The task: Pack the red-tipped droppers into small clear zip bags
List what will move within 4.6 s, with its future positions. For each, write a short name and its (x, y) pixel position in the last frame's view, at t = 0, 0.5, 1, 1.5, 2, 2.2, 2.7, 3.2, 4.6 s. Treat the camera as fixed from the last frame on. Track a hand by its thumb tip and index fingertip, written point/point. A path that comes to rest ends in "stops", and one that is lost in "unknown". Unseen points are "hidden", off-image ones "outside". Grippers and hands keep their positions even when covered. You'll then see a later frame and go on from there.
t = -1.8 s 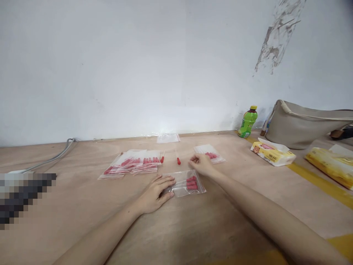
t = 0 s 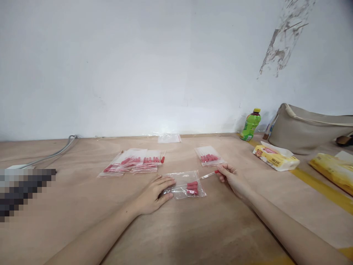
red-tipped dropper: (211, 174) (194, 179) (187, 180) hidden hidden hidden hidden hidden hidden
red-tipped dropper: (163, 158) (163, 158) (163, 158) (163, 158) (168, 161) (169, 158) (207, 161) (215, 172) (187, 178)
right hand: (217, 166)/(219, 170) (203, 176)/(205, 175) (199, 176)/(199, 172) (169, 159)/(165, 157) (169, 161)/(168, 157) (168, 162)/(168, 163) (215, 161)/(213, 162) (222, 162)/(222, 170) (192, 174)/(194, 177)

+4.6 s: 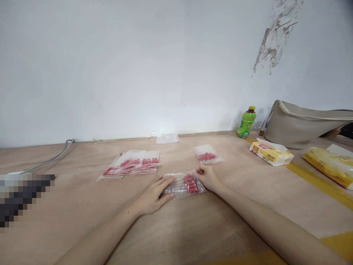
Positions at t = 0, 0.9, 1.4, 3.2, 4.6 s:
clear zip bag of droppers: (184, 184) (183, 183) (179, 185) (149, 161) (188, 165)
left hand: (172, 194)/(176, 178) (169, 186)/(170, 177) (165, 183)/(168, 178) (145, 172)/(142, 158) (186, 176)/(187, 169)
right hand: (191, 173)/(193, 175) (204, 184)/(190, 179) (192, 183)/(185, 187) (157, 152)/(159, 162) (200, 174)/(195, 175)

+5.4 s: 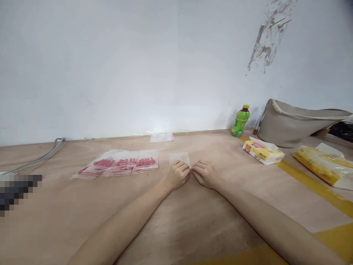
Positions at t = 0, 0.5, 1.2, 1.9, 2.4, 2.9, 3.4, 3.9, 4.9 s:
clear zip bag of droppers: (179, 160) (180, 162) (181, 162) (208, 154) stops
clear zip bag of droppers: (147, 160) (147, 160) (147, 158) (166, 157) (175, 159) (175, 158) (175, 157) (176, 159) (177, 161)
left hand: (190, 171)/(190, 173) (175, 173)/(175, 174) (166, 171)/(166, 165) (167, 159)/(173, 157) (173, 172)/(176, 168) (181, 168)/(184, 166) (184, 167)/(184, 169) (176, 168)/(175, 169) (169, 173)/(168, 163)
right hand: (193, 171)/(192, 173) (194, 170)/(193, 172) (188, 173)/(177, 167) (193, 165)/(192, 162) (188, 164)/(188, 167) (187, 165)/(187, 168) (188, 166)/(187, 168) (189, 165)/(188, 167) (185, 167)/(182, 166)

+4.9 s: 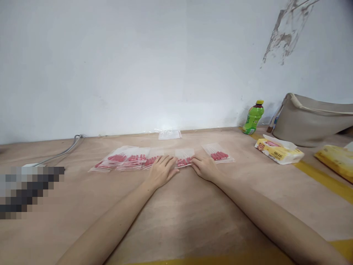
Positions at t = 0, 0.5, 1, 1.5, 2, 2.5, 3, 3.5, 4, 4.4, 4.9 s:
clear zip bag of droppers: (185, 158) (215, 151) (219, 153) (219, 153) (219, 153) (219, 153) (219, 153) (219, 153) (219, 153) hidden hidden
clear zip bag of droppers: (153, 158) (158, 159) (181, 157) (181, 157) (181, 155) (182, 154) (182, 156) (181, 157) (200, 154) (215, 151) (216, 152)
clear zip bag of droppers: hidden hidden hidden hidden hidden hidden hidden (137, 156) (137, 156) (138, 155) (175, 155)
left hand: (177, 169)/(177, 160) (165, 167)/(164, 160) (185, 168)/(189, 158) (178, 168)/(183, 163) (188, 166)/(190, 163) (189, 163)/(190, 164) (180, 163)/(179, 164) (174, 165)/(172, 167) (164, 164)/(163, 155) (143, 160)/(146, 157) (185, 164)/(186, 159)
right hand: (193, 164)/(190, 162) (227, 155)/(224, 155) (195, 172)/(190, 164) (196, 165)/(190, 162) (193, 161)/(193, 164) stops

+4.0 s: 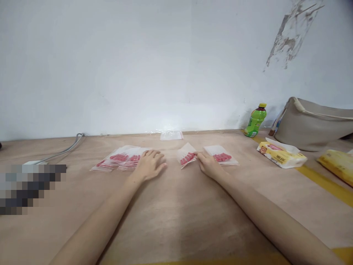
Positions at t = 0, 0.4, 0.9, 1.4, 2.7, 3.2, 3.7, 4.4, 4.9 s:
clear zip bag of droppers: (202, 155) (217, 153) (219, 154) (219, 154) (219, 154) (219, 154) (219, 154) hidden hidden
clear zip bag of droppers: (139, 156) (140, 155) (177, 156) (179, 158) (181, 157) (181, 159) (193, 156) (217, 156) (215, 157)
clear zip bag of droppers: hidden hidden (137, 159) (137, 159) (137, 159) (137, 159) (141, 157) (154, 159) (148, 157)
left hand: (166, 164)/(165, 156) (145, 160)/(148, 157) (186, 165)/(188, 160) (177, 170)/(180, 162) (175, 166)/(175, 167) (173, 167)/(171, 169) (159, 163)/(153, 154) (176, 167)/(169, 153) (150, 167)/(153, 162)

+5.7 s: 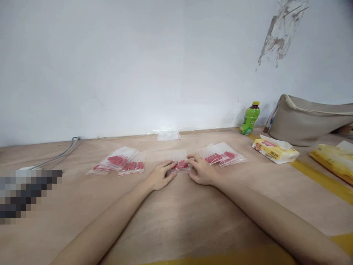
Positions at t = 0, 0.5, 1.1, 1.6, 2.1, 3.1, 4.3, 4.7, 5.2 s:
clear zip bag of droppers: (179, 161) (178, 161) (179, 160) (179, 160) (179, 159) (179, 160) (210, 146) (223, 151) (223, 151)
clear zip bag of droppers: (134, 163) (134, 163) (134, 163) (134, 163) (134, 163) (134, 163) (138, 164) (170, 162) (179, 161)
left hand: (176, 174)/(178, 162) (181, 168)/(182, 164) (172, 166)/(174, 167) (179, 167)/(177, 167) (182, 168)/(183, 168) (171, 168)/(171, 170) (145, 172)/(144, 166) (177, 172)/(178, 164) (177, 171)/(181, 164)
right hand: (191, 172)/(185, 164) (190, 172)/(185, 166) (189, 168)/(189, 169) (190, 165)/(190, 168) (190, 163)/(191, 167) (193, 165)/(193, 168) (225, 154)/(221, 154) (235, 154)/(228, 153) (187, 174)/(185, 167)

